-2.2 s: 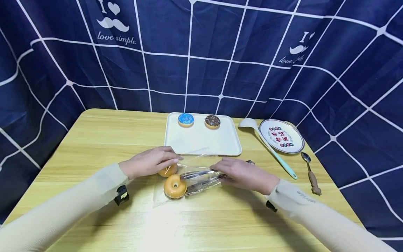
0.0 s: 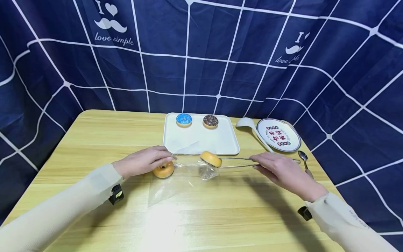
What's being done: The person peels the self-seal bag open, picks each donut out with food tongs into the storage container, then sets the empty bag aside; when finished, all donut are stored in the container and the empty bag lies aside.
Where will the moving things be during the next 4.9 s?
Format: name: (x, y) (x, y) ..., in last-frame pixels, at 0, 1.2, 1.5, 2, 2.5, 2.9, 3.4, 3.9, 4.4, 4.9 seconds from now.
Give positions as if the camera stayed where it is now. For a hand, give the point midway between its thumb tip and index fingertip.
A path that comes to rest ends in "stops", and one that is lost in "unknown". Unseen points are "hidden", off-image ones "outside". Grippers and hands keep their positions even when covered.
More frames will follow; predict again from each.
metal food tongs: (246, 162) (212, 146) (207, 147) (209, 146) (210, 145) (212, 144) (229, 146) (244, 158) (232, 165) (208, 166)
chocolate sprinkled donut: (211, 159) (186, 137) (181, 139) (183, 138) stops
right hand: (259, 164) (226, 153) (218, 154) (223, 154) (224, 153) (224, 152) (241, 154) (257, 164) (245, 168) (221, 168)

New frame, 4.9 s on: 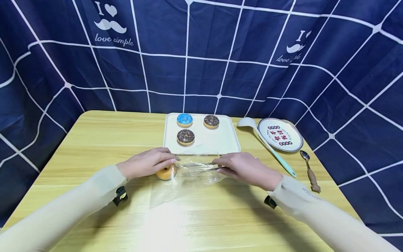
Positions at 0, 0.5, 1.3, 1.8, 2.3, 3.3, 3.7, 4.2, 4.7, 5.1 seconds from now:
metal food tongs: (209, 167) (198, 170) (194, 169) (203, 167) (224, 169) (247, 150) (241, 151) (241, 151) (244, 150) (246, 151)
blue frosted donut: (166, 172) (166, 172) (166, 172) (174, 170) (191, 169) (220, 142) (213, 141) stops
clear self-seal plastic bag: (187, 178) (185, 178) (186, 177) (183, 175) (180, 176) (179, 177) (178, 177) (178, 177) (178, 179) (181, 185)
right hand: (221, 168) (210, 165) (209, 163) (217, 167) (235, 171) (262, 157) (251, 157) (250, 158) (254, 157) (254, 159)

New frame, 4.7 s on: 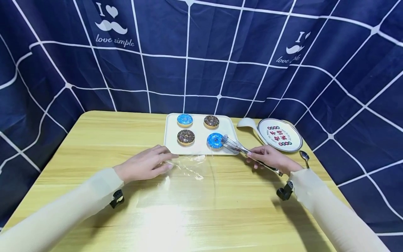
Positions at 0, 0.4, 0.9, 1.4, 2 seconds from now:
metal food tongs: (244, 150) (246, 151) (249, 150) (257, 150) (259, 153)
left hand: (180, 163) (184, 170) (184, 174) stops
right hand: (254, 158) (254, 159) (258, 159) (267, 158) (270, 161)

